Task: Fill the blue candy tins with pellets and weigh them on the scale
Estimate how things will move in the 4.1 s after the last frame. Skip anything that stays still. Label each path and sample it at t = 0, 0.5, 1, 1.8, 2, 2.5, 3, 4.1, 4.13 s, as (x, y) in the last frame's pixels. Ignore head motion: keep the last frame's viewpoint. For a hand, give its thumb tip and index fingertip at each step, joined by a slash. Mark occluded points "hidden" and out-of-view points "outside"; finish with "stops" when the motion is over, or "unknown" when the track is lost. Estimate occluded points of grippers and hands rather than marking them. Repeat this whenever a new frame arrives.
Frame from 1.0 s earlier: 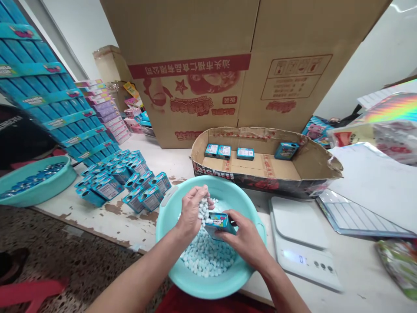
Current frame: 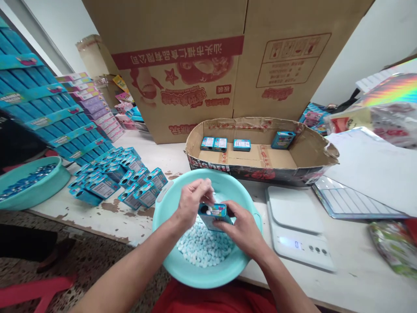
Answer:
blue candy tin: (214, 216) (226, 205) (224, 205) (215, 219) (214, 219) (217, 214) (223, 207) (214, 216) (214, 215)
left hand: (208, 179)/(209, 191) (230, 253)/(231, 240) (197, 261)/(194, 259) (200, 181)/(200, 191) (202, 180)/(201, 191) (201, 178)/(201, 190) (197, 265)/(199, 254) (198, 170)/(199, 184) (199, 171)/(199, 185)
right hand: (217, 220)/(217, 210) (224, 208)/(231, 200) (225, 208)/(231, 200) (215, 222)/(216, 211) (215, 222)/(216, 211) (219, 216)/(220, 206) (225, 209)/(229, 199) (212, 217)/(215, 206) (212, 216)/(215, 205)

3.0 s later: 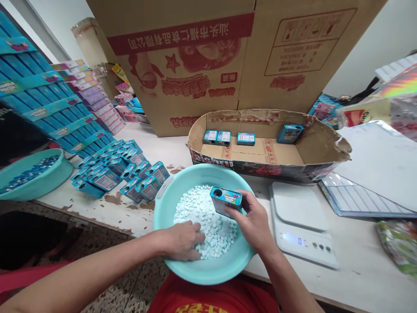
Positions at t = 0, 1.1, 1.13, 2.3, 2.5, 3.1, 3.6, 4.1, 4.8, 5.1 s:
blue candy tin: (226, 202) (216, 210) (216, 209) (232, 198) (222, 203) (220, 201) (221, 202) (248, 210) (308, 202) (308, 202)
left hand: (199, 257)/(200, 246) (201, 165)/(201, 179) (202, 165)/(202, 180) (207, 178)/(203, 189) (221, 194)/(217, 200) (214, 195)/(221, 200) (218, 199)/(217, 203) (198, 201)/(204, 200) (191, 218)/(195, 216) (194, 217)/(197, 212)
right hand: (228, 204)/(233, 195) (214, 212)/(218, 201) (214, 212)/(218, 200) (234, 206)/(241, 194) (221, 213)/(228, 199) (219, 208)/(223, 196) (220, 209)/(223, 197) (255, 215)/(263, 199) (336, 211)/(348, 205) (394, 259)/(400, 262)

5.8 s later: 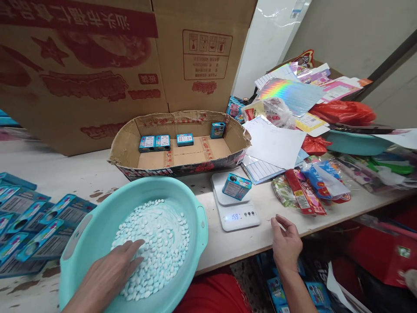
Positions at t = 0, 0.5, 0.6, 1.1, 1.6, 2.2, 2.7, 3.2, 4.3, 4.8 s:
blue candy tin: (237, 186) (237, 186) (236, 186) (171, 211) (190, 201) (232, 182) (232, 181) (232, 181) (232, 181) hidden
left hand: (136, 254)/(142, 242) (137, 254)/(144, 241) (140, 250)/(145, 239) (126, 208)/(144, 202) (146, 226)/(155, 218) (133, 252)/(139, 242) (141, 259)/(147, 242) (142, 257)/(146, 239) (235, 187)/(237, 174) (100, 197)/(78, 166)
right hand: (273, 217)/(277, 216) (242, 195)/(251, 186) (235, 190)/(241, 183) (169, 217)/(165, 206) (188, 207)/(192, 194) (235, 183)/(240, 179) (263, 215)/(271, 209) (262, 219)/(265, 212) (260, 221)/(263, 211) unknown

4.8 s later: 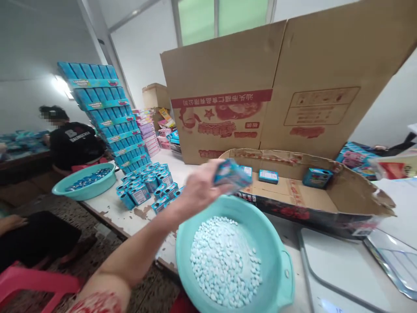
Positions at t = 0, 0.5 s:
left hand: (232, 189)/(226, 169) (168, 223)/(163, 212)

